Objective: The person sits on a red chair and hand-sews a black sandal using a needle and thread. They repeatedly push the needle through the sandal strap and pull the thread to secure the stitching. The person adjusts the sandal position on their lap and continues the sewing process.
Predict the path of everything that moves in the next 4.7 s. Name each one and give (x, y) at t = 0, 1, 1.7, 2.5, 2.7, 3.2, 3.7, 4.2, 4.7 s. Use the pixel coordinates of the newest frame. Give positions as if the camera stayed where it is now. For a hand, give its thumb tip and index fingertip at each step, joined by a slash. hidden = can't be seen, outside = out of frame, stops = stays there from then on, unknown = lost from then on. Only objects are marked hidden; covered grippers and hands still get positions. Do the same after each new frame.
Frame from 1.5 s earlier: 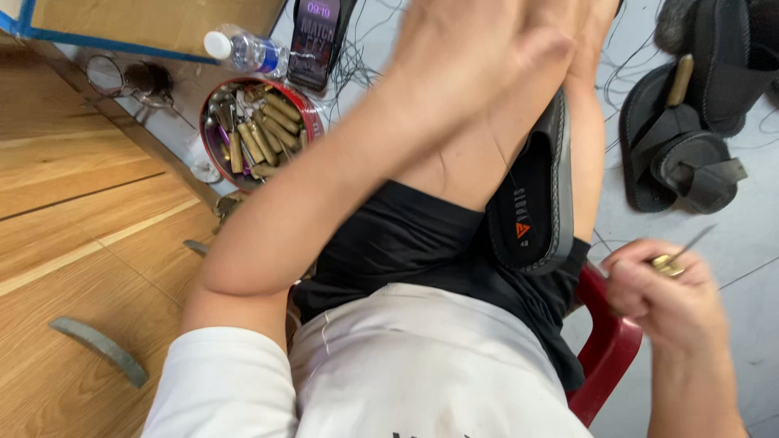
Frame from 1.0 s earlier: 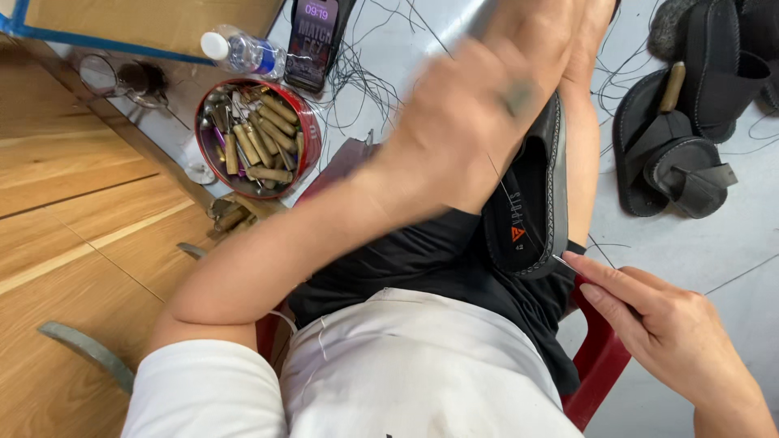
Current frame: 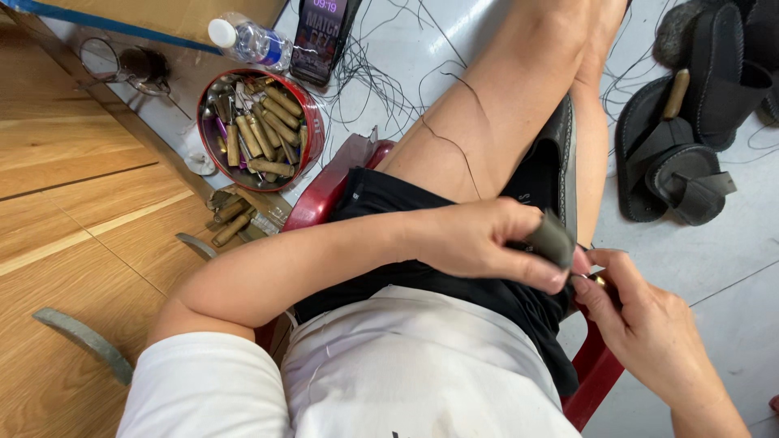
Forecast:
black slide sandal with orange logo: (545, 180) (547, 190) (547, 190) (547, 190) (547, 190) (546, 178) (545, 199) (543, 193) (545, 190)
wooden-handled sewing awl: (596, 281) (629, 333) (715, 329) (622, 262) (716, 233) (574, 245) (567, 268) (545, 314) (533, 309)
black sewing thread: (463, 156) (476, 122) (462, 149) (472, 168) (628, 233) (450, 124) (480, 278) (513, 275) (508, 284)
left hand: (555, 283)/(564, 278) (499, 198)/(501, 205) (525, 225)/(510, 218) (634, 82)/(599, 87) (669, 195)/(637, 106) (502, 272)/(503, 223) (455, 260)/(445, 233) (503, 309)/(505, 271) (500, 305)/(508, 269)
right hand: (584, 282)/(585, 268) (622, 329)/(605, 306) (761, 272)/(749, 286) (594, 263)/(585, 269) (658, 230)/(653, 230) (549, 222)/(602, 174) (540, 263)/(576, 213) (551, 330)/(536, 296) (533, 319)/(533, 308)

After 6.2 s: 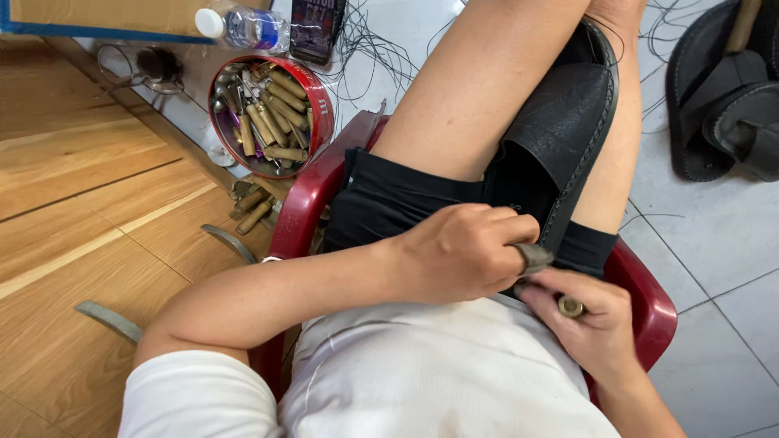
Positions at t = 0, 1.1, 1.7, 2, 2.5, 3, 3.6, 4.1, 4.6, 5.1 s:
black slide sandal with orange logo: (554, 148) (569, 117) (559, 154) (565, 149) (555, 149) stops
wooden-handled sewing awl: (570, 305) (664, 280) (560, 290) (552, 282) (574, 298) (572, 299) (624, 326) (585, 295) (612, 303) (618, 286)
black sewing thread: (523, 279) (454, 124) (454, 147) (459, 148) (459, 227) (390, 173) (429, 193) (419, 152) (553, 277) (549, 278)
left hand: (514, 256)/(492, 258) (588, 188)/(576, 117) (511, 291)/(504, 247) (514, 282)/(523, 240) (432, 161)/(419, 130) (523, 273)/(527, 266) (490, 245)/(489, 249) (511, 230)/(489, 250) (473, 282)/(454, 278) (581, 80)/(532, 78)
right hand: (537, 295)/(543, 288) (611, 280)/(612, 279) (578, 313)/(555, 273) (563, 306)/(555, 274) (559, 302)/(568, 273) (557, 302)/(568, 265) (616, 314)/(600, 323) (539, 279)/(539, 270) (574, 316)/(590, 278) (580, 289)/(569, 286)

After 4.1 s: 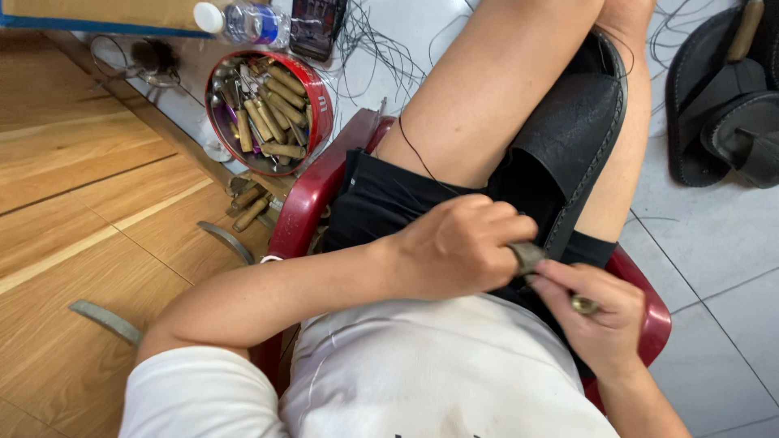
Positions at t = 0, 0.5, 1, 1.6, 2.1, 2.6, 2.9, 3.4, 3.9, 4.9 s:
black slide sandal with orange logo: (564, 156) (564, 156) (564, 156) (564, 156) (565, 148) (542, 145) (556, 148) stops
wooden-handled sewing awl: (583, 304) (609, 311) (615, 294) (566, 295) (561, 284) (578, 302) (584, 297) (609, 313) outside (616, 275)
black sewing thread: (420, 158) (552, 286) (549, 288) (458, 89) (461, 138) (424, 154) (431, 159) (428, 158) (508, 257) (424, 152)
left hand: (513, 240)/(490, 260) (473, 292)/(455, 286) (586, 93)/(537, 89) (498, 204)/(515, 168) (524, 292)/(534, 244) (528, 272)/(533, 263) (502, 244)/(493, 246) (530, 228)/(505, 232) (474, 243)/(468, 240) (560, 211)/(572, 187)
right hand: (538, 287)/(538, 278) (571, 323)/(588, 286) (577, 296)/(567, 293) (581, 314)/(560, 275) (567, 303)/(561, 278) (561, 303)/(568, 265) (595, 313)/(574, 278) (570, 326)/(565, 293) (743, 280)/(763, 304) (623, 294)/(613, 251)

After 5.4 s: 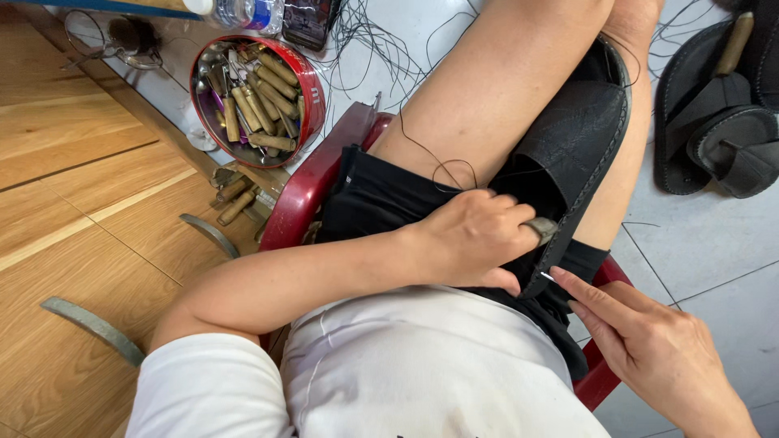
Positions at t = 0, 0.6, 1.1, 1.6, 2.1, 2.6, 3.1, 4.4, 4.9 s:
black slide sandal with orange logo: (567, 164) (563, 154) (566, 154) (567, 156) (565, 159) (565, 159) (565, 159) (564, 160) (559, 149)
wooden-handled sewing awl: (562, 287) (576, 292) (575, 294) (575, 297) (636, 324) (592, 290) (612, 294) (565, 278) (582, 283)
black sewing thread: (448, 168) (439, 165) (435, 165) (417, 156) (413, 160) (463, 143) (550, 277) (472, 122) (456, 130)
left hand: (515, 297)/(510, 246) (525, 275)/(512, 272) (532, 226)/(515, 247) (526, 271)/(529, 258) (488, 241)/(496, 249) (517, 227)/(494, 256) (478, 298)/(469, 300) (516, 292)/(521, 239) (518, 288)/(513, 278)
right hand: (584, 313)/(560, 270) (562, 301)/(568, 277) (562, 301)/(569, 276) (559, 296)/(566, 266) (625, 312)/(609, 325) (545, 273)/(548, 267) (574, 308)/(585, 273) (588, 304)/(566, 263) (570, 296)/(576, 271)

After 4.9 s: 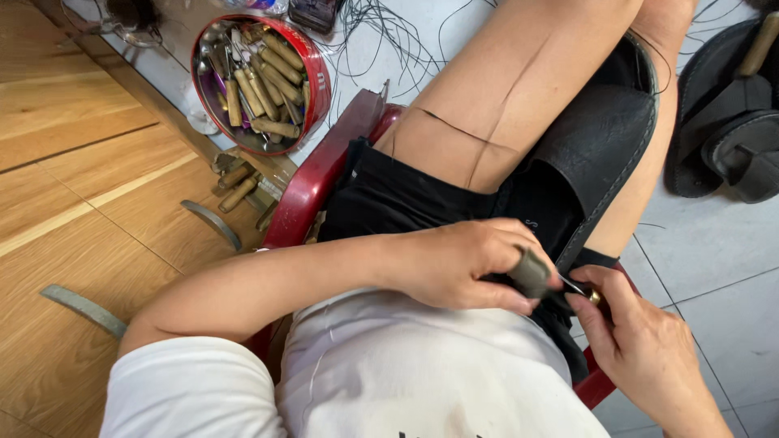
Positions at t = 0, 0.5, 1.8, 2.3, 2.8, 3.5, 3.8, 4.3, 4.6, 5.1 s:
wooden-handled sewing awl: (590, 294) (585, 291) (621, 296) (624, 286) (671, 274) (581, 282) (591, 294) (601, 301) (650, 331) (607, 290)
black sewing thread: (475, 137) (461, 122) (569, 292) (577, 241) (481, 141) (475, 141) (468, 144) (459, 146) stops
left hand: (531, 303)/(526, 293) (507, 241)/(506, 237) (602, 244)/(618, 259) (656, 140)/(646, 146) (631, 283)/(602, 255) (538, 292)/(545, 245) (529, 287)/(530, 249) (528, 258)/(534, 249) (531, 242)/(541, 251) (549, 241)/(520, 253)
right hand: (578, 307)/(585, 282) (603, 316)/(590, 278) (574, 309)/(578, 297) (576, 292)/(569, 290) (641, 284)/(643, 260) (603, 310)/(581, 267) (580, 302)/(582, 274) (610, 314)/(588, 267) (648, 322)/(623, 322) (563, 278)/(567, 272)

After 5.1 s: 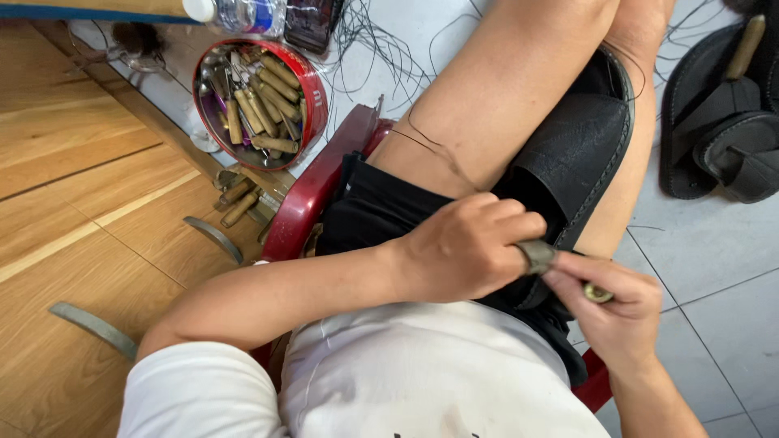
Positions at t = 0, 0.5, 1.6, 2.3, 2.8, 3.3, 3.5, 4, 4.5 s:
wooden-handled sewing awl: (596, 292) (615, 298) (573, 283) (589, 286) (594, 286) (624, 296) (602, 287) (622, 293) (647, 280)
black sewing thread: (448, 156) (556, 286) (473, 121) (431, 134) (423, 124) (419, 119) (424, 121) (558, 275) (570, 278)
left hand: (533, 246)/(505, 258) (491, 294)/(476, 293) (536, 282)/(608, 161) (511, 276)/(499, 279) (499, 235)/(490, 244) (531, 209)/(518, 217) (512, 226)/(496, 256) (502, 287)/(492, 289) (603, 120)/(560, 91)
right hand: (553, 281)/(556, 276) (576, 317)/(584, 280) (597, 306)/(571, 266) (575, 296)/(582, 270) (606, 308)/(587, 266) (577, 302)/(576, 279) (554, 270)/(558, 269) (580, 307)/(593, 267) (596, 282)/(590, 279)

